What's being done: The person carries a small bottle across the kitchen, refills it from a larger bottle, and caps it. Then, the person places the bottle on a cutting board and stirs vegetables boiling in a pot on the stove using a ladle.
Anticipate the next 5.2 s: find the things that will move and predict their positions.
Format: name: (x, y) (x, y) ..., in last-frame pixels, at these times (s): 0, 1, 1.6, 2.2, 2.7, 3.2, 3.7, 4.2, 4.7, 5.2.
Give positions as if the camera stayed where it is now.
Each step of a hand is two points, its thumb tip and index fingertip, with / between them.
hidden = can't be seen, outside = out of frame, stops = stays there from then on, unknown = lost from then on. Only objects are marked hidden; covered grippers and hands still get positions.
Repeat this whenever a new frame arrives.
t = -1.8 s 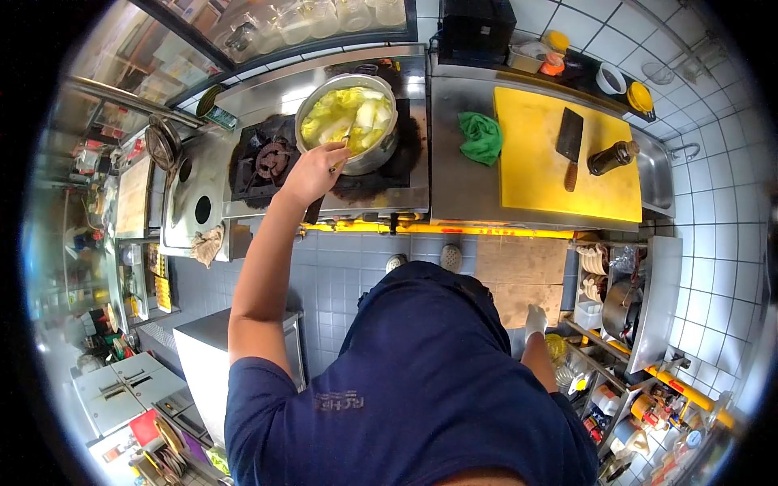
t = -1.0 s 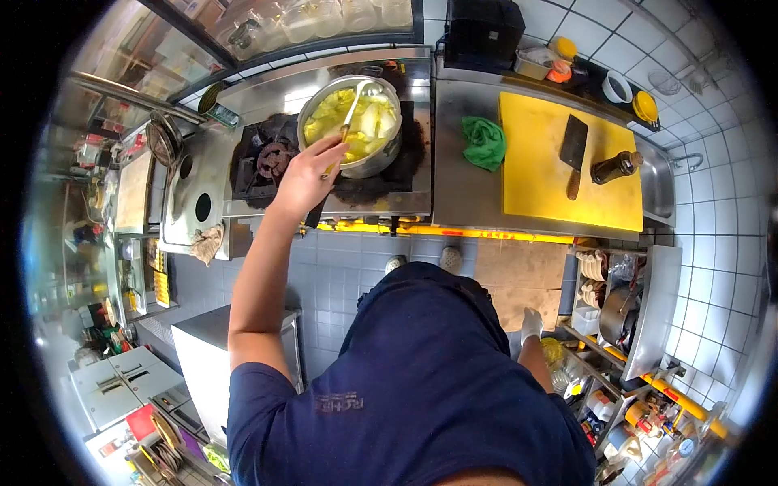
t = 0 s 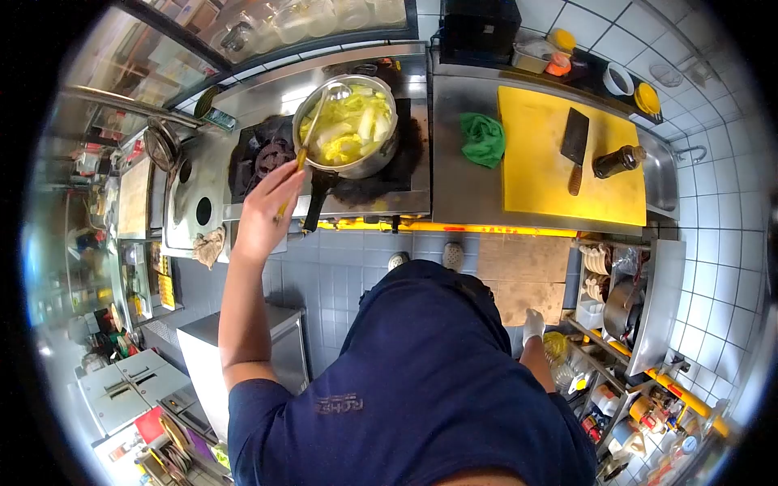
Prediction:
metal ladle with yellow handle: (310, 134) (324, 150) (331, 142) (318, 136) (360, 148) (315, 153) (293, 158) (303, 154) (297, 136) (327, 137)
left hand: (297, 193)/(302, 173) (323, 212)/(328, 195) (328, 169)/(331, 157) (313, 185)/(317, 169) (337, 208)/(345, 192) (291, 208)/(297, 191) (287, 204)/(292, 189) (298, 167)/(301, 157) (297, 179)/(301, 162) (326, 159)/(331, 149)

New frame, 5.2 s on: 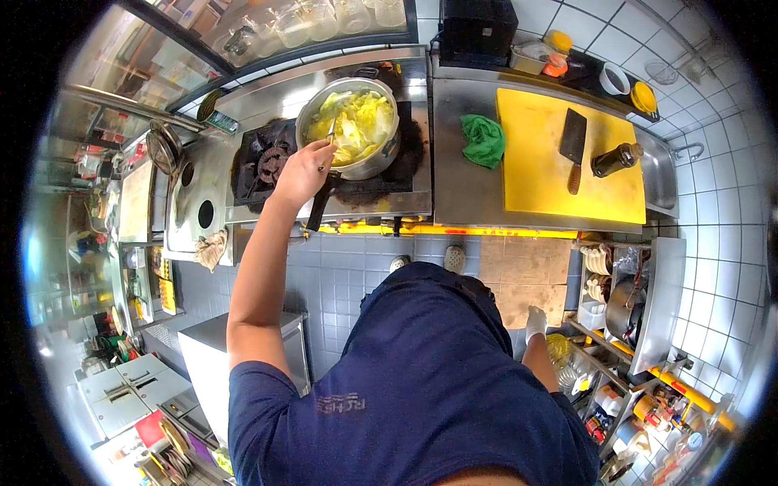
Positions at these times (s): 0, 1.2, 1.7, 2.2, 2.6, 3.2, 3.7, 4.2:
metal ladle with yellow handle: (331, 136) (313, 184) (320, 156) (310, 145) (360, 155) (350, 143) (327, 128) (353, 152)
left hand: (329, 158)/(334, 148) (303, 246)/(309, 231) (314, 203)/(320, 187) (308, 189)/(313, 174) (354, 199)/(357, 183) (349, 164)/(353, 153) (319, 170)/(322, 152) (346, 180)/(351, 165)

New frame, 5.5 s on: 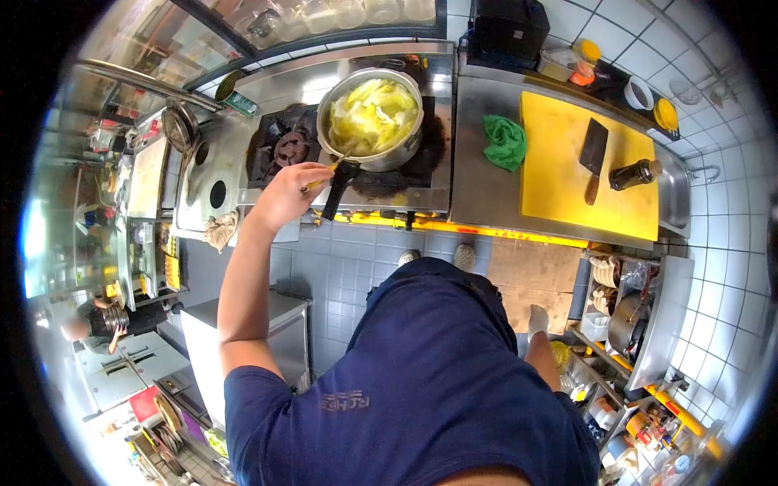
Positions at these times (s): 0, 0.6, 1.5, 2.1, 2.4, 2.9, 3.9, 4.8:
metal ladle with yellow handle: (337, 165) (324, 146) (364, 118) (352, 114) (363, 144) (377, 140) (370, 161) (322, 151)
left hand: (324, 185)/(331, 174) (316, 183)/(322, 168) (361, 163)/(367, 147) (345, 163)/(349, 147) (353, 192)/(356, 176) (371, 174)/(375, 159) (356, 213)/(358, 195) (322, 190)/(320, 178)

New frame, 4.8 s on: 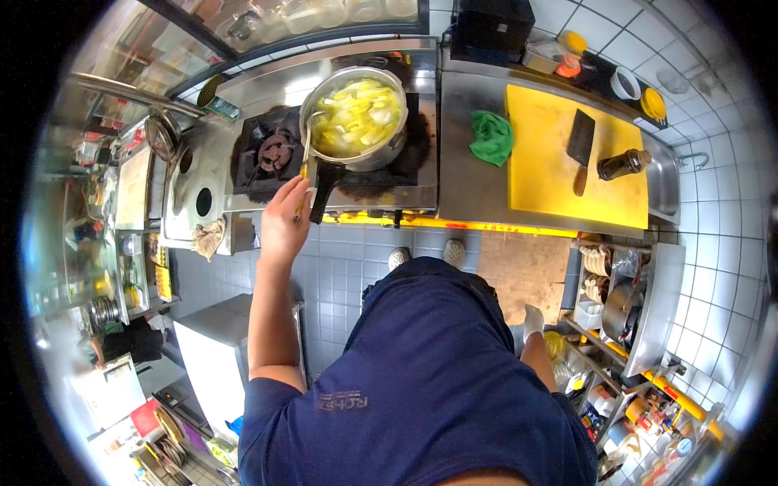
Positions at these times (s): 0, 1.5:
metal ladle with yellow handle: (306, 154) (472, 170)
left hand: (308, 195)/(306, 182) (449, 223)/(461, 209)
right hand: (524, 305)/(527, 305) (537, 295)/(533, 293)

